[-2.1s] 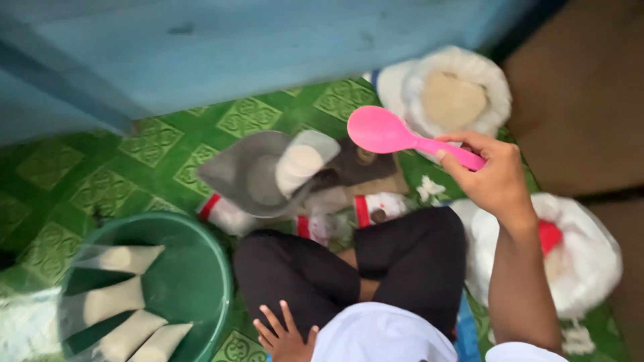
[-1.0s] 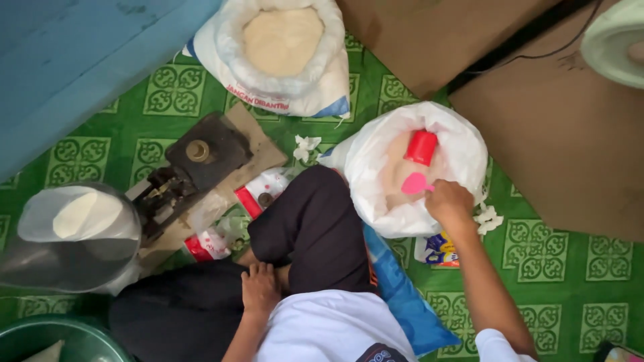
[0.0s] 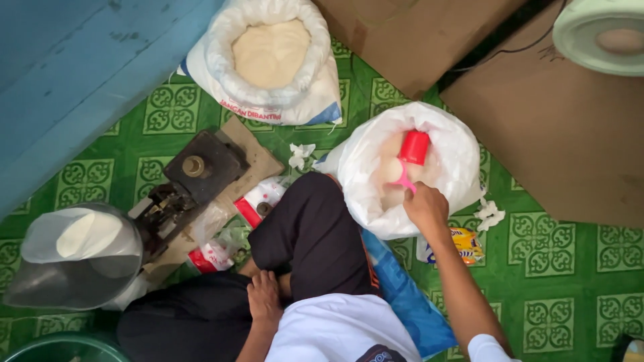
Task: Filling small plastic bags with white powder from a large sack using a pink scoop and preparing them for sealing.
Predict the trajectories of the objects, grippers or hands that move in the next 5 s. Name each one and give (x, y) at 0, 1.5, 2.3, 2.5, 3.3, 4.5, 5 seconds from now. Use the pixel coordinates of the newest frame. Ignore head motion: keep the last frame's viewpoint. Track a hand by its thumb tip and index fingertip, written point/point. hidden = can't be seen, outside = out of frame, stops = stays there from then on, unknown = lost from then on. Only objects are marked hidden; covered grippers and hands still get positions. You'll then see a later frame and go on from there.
pink plastic scoop: (404, 179) (425, 189) (415, 165) (380, 149) (93, 213) (29, 244) (26, 244)
left hand: (272, 291)/(272, 279) (270, 312)/(269, 281) (268, 311)/(270, 281) (273, 312)/(271, 279) (276, 307)/(273, 279) (282, 303)/(276, 279) (283, 305)/(275, 275)
right hand: (410, 190)/(416, 194) (434, 214)/(433, 217) (439, 188)/(438, 183) (413, 167)/(414, 157) (115, 205)/(117, 187) (33, 237)/(39, 217) (27, 238)/(33, 216)

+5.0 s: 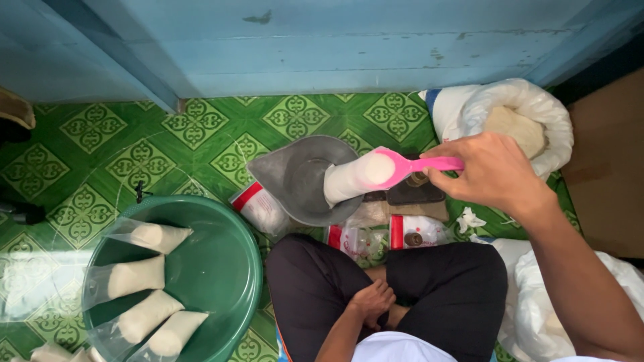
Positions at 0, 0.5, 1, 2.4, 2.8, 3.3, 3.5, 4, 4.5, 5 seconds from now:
pink plastic scoop: (406, 167) (406, 165) (408, 164) (409, 164) (416, 161) (419, 162) (414, 163) (399, 164) (392, 166) (391, 166)
right hand: (431, 169)/(425, 153) (433, 167)/(425, 153) (435, 167)/(428, 152) (434, 166)/(431, 152) (439, 164)/(440, 146) (442, 167)/(445, 148) (437, 167)/(436, 151) (420, 168)/(421, 152) (411, 172)/(415, 156) (410, 171)/(429, 180)

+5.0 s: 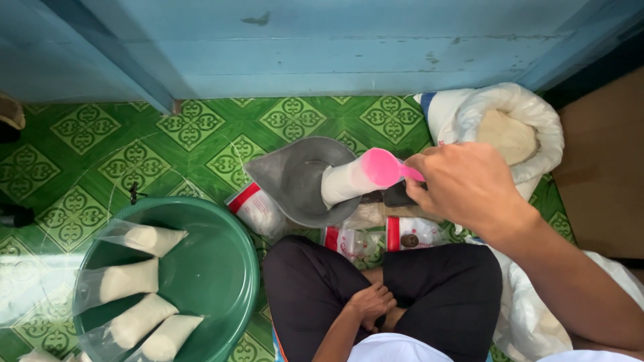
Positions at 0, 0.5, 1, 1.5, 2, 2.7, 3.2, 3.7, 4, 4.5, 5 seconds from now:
pink plastic scoop: (391, 169) (431, 165) (594, 215) outside (616, 343) (620, 339) stops
plain white sack of powder: (538, 306) (538, 306) (538, 306) (538, 306) (538, 306) (538, 306) (538, 306) (538, 306) (552, 308) (558, 315) (537, 310)
left hand: (373, 328)/(388, 303) (373, 329)/(387, 305) (371, 330)/(383, 303) (368, 330)/(380, 297) (372, 309)/(378, 294) (440, 309)/(450, 294) (573, 354)/(524, 330) (528, 333)/(500, 325) (541, 348)/(529, 339) outside/(559, 345) outside/(520, 334)
right hand: (410, 174)/(428, 183) (455, 173)/(456, 154) (621, 238)/(621, 224) outside (637, 358)/outside outside outside outside outside outside outside

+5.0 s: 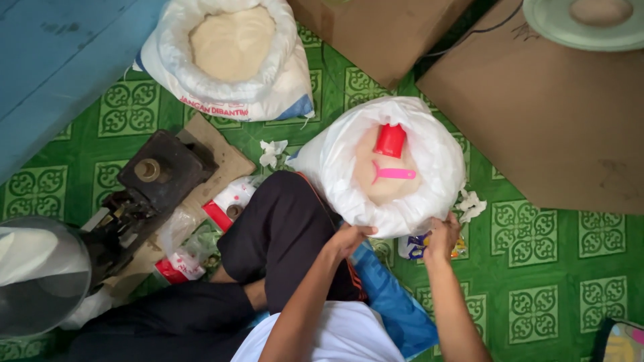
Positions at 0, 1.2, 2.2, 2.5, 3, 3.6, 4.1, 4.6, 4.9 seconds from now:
pink plastic scoop: (391, 173) (391, 173) (391, 173) (391, 173) (391, 173) (391, 173) (391, 173) (391, 173) (378, 135)
plain white sack of powder: (388, 167) (386, 166) (389, 156) (389, 163) (385, 164) (404, 147) (390, 161) stops
left hand: (383, 227)/(369, 209) (382, 202)/(337, 195) (354, 187)/(340, 188) (366, 193)/(340, 200) (359, 201)/(354, 190) (375, 174)/(372, 159) (358, 201)/(356, 186) (359, 212)/(337, 202) (362, 222)/(336, 200)
right hand: (431, 217)/(448, 211) (437, 192)/(437, 186) (442, 177)/(438, 163) (442, 189)/(442, 176) (432, 194)/(439, 184) (456, 164)/(453, 151) (437, 195)/(436, 184) (435, 165)/(450, 142) (381, 125)/(393, 116)

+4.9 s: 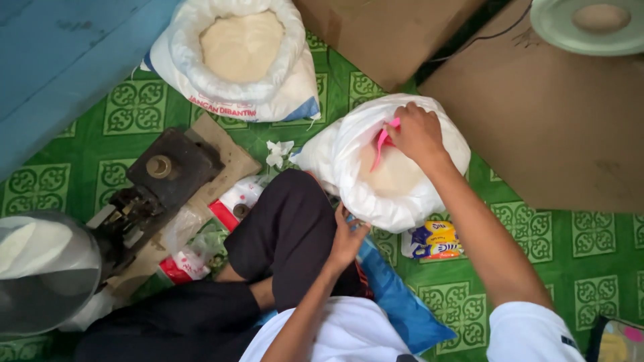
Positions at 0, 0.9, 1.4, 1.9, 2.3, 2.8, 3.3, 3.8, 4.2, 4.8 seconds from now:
pink plastic scoop: (383, 138) (405, 172) (405, 179) (395, 165) (400, 153) (391, 176) (371, 177) stops
left hand: (370, 221)/(343, 200) (355, 172)/(334, 168) (348, 177)/(349, 172) (344, 178)/(333, 164) (340, 177)/(318, 158) stops
right hand: (387, 128)/(398, 120) (436, 192)/(427, 196) (435, 200)/(426, 193) (420, 190)/(421, 183) (424, 183)/(418, 176) (422, 198)/(412, 195) (395, 170)/(401, 170) (386, 179)/(375, 160) (381, 177)/(366, 167) (380, 166)/(375, 153)

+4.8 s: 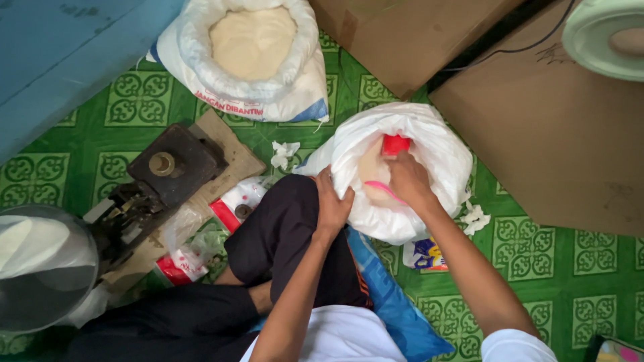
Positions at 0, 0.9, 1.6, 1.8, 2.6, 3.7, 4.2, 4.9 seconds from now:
pink plastic scoop: (383, 189) (403, 177) (407, 156) (410, 155) (409, 155) (396, 180) (434, 197) (434, 197)
left hand: (349, 188)/(330, 165) (349, 188)/(330, 165) (350, 189)/(331, 165) (350, 188)/(331, 165) (350, 189)/(330, 165) (352, 186)/(324, 163) (402, 203)/(395, 169) (449, 200)/(434, 153)
right hand: (391, 176)/(386, 162) (416, 201)/(421, 198) (419, 183)/(422, 177) (423, 186)/(428, 179) (425, 187)/(426, 177) (406, 193)/(406, 190) (394, 186)/(407, 161) (435, 181)/(421, 157)

